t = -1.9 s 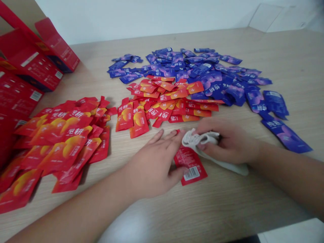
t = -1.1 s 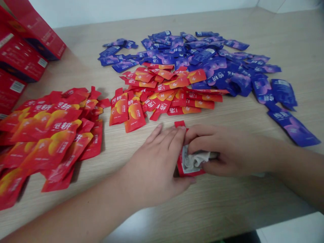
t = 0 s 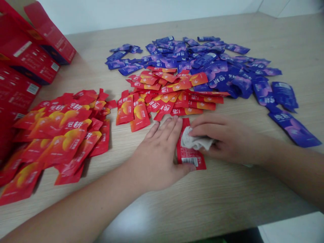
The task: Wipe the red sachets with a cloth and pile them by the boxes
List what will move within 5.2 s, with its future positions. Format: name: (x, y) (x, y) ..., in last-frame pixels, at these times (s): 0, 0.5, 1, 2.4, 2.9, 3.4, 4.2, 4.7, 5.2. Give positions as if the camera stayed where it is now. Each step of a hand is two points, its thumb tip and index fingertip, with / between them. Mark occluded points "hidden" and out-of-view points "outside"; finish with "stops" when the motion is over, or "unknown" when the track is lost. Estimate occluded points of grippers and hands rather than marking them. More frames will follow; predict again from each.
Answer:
white cloth: (195, 141) (192, 133) (198, 126) (197, 145) (215, 134) (209, 129) (205, 129) (206, 128) (199, 121)
red sachet: (191, 148) (191, 146) (191, 145) (187, 139) (186, 129) (168, 115) hidden hidden (48, 135)
red sachet: (125, 109) (125, 109) (125, 109) (125, 109) (125, 109) (125, 109) (122, 112) (128, 110) (176, 138)
left hand: (192, 166)/(181, 121) (192, 161)/(178, 121) (194, 162)/(178, 121) (191, 157)/(176, 120) (189, 143)/(180, 124) (155, 130)/(155, 124) (124, 119)/(121, 117) (129, 105)/(126, 99) (193, 162)/(188, 139)
right hand: (197, 145)/(189, 142) (191, 136)/(182, 132) (197, 133)/(189, 126) (199, 149)/(188, 150) (190, 115)/(190, 116) (190, 116)/(191, 116) (189, 117)/(190, 115) (189, 116)/(189, 115) (192, 126)/(188, 110)

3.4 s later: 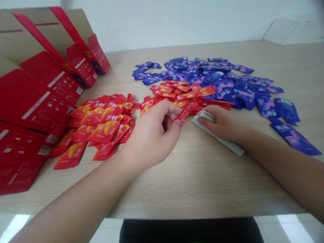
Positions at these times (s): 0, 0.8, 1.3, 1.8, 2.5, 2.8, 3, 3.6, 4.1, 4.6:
white cloth: (215, 132) (212, 131) (213, 131) (207, 124) (198, 154) (195, 140) (196, 136) (197, 130) stops
red sachet: (183, 115) hidden hidden (94, 123) stops
red sachet: (147, 105) (147, 112) (149, 111) (188, 135) (189, 140) (192, 145) (192, 145) (194, 145) stops
left hand: (176, 122)/(177, 117) (149, 116)/(144, 115) (150, 107)/(148, 103) (201, 156)/(197, 138) (192, 158)/(190, 125) (195, 165)/(189, 125) (197, 164)/(188, 125) (192, 150)/(187, 125) (199, 163)/(187, 126) (197, 158)/(185, 126)
right hand: (199, 120)/(200, 120) (198, 120)/(199, 119) (198, 120)/(198, 119) (200, 127)/(198, 114) (204, 156)/(192, 157) (199, 143)/(190, 139) (198, 138)/(190, 134) (197, 133)/(191, 128) stops

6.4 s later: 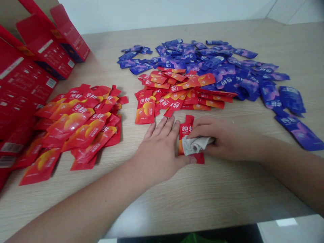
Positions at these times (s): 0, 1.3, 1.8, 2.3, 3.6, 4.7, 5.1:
white cloth: (196, 144) (212, 118) (200, 154) (201, 151) hidden (199, 132) (200, 150)
red sachet: (191, 142) (187, 140) (186, 155) (190, 150) (191, 150) (195, 150) (194, 149)
left hand: (195, 159)/(179, 123) (190, 155)/(183, 143) (186, 181)/(193, 134) (198, 171)/(188, 135) (197, 175)/(187, 140) (202, 162)/(189, 148) (189, 156)/(187, 148)
right hand: (199, 145)/(190, 143) (208, 123)/(208, 119) (203, 157)/(194, 153) (200, 166)/(194, 147) unknown

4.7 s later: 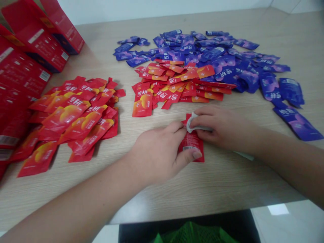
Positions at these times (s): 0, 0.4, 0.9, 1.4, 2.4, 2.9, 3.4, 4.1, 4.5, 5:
white cloth: (196, 124) (196, 142) (194, 135) (201, 130) (209, 111) (195, 147) (206, 112) (198, 142) (203, 117) (208, 113)
red sachet: (192, 142) (192, 140) (192, 142) (193, 141) (194, 141) (194, 144) (195, 143) (199, 139) (201, 137) (188, 122)
left hand: (198, 153)/(186, 140) (186, 148)/(184, 140) (191, 154)/(184, 138) (192, 155)/(187, 121) (191, 154)/(186, 124) (192, 160)/(188, 124) (192, 165)/(188, 124) unknown
right hand: (196, 130)/(190, 131) (200, 145)/(196, 149) (196, 140)/(191, 143) (202, 133)/(192, 126) (202, 113)/(208, 113) (198, 146)/(200, 152) (205, 117)/(205, 116) (201, 144)/(195, 144) (200, 120)/(197, 116) (198, 115)/(198, 112)

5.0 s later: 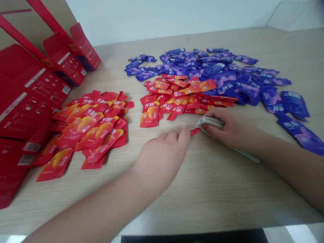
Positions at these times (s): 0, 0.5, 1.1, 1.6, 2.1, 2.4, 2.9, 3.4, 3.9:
white cloth: (212, 124) (209, 126) (209, 126) (209, 125) (199, 170) (195, 153) (200, 174) (197, 145) (197, 141)
red sachet: (193, 133) (102, 108) (107, 133) stops
red sachet: (150, 113) (150, 113) (153, 108) (183, 147) (188, 157) (193, 162) (189, 155) (192, 157) (192, 156)
left hand: (177, 144)/(181, 138) (104, 95)/(94, 100) (154, 121)/(154, 114) (195, 170)/(185, 141) (191, 178)/(194, 130) (190, 180)/(190, 129) (188, 182)/(186, 131) (189, 180)/(187, 133) (136, 110)/(125, 94)
right hand: (203, 126)/(202, 123) (203, 126)/(202, 122) (203, 126)/(202, 123) (202, 126)/(201, 122) (201, 175)/(196, 175) (198, 156)/(187, 151) (202, 173)/(193, 174) (197, 149)/(193, 148) (196, 146)/(191, 143)

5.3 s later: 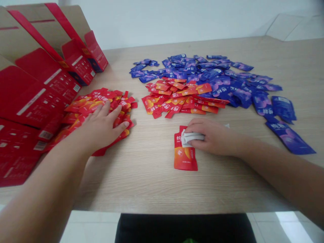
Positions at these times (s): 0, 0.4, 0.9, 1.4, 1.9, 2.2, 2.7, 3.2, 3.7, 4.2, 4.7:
white cloth: (191, 138) (193, 136) (188, 148) (194, 127) (190, 136) (192, 126) (193, 153) (190, 131) (194, 120) stops
red sachet: (185, 151) (186, 149) (183, 139) (187, 141) (187, 142) (187, 142) (184, 139) (187, 141) (187, 139) (185, 138) (186, 141)
right hand: (189, 142)/(185, 139) (191, 140)/(184, 135) (189, 154)/(185, 152) (193, 133)/(189, 129) (190, 140)/(186, 139) (190, 129)/(188, 127) (195, 157)/(186, 157) (189, 135)/(187, 136) (191, 123)/(189, 119) stops

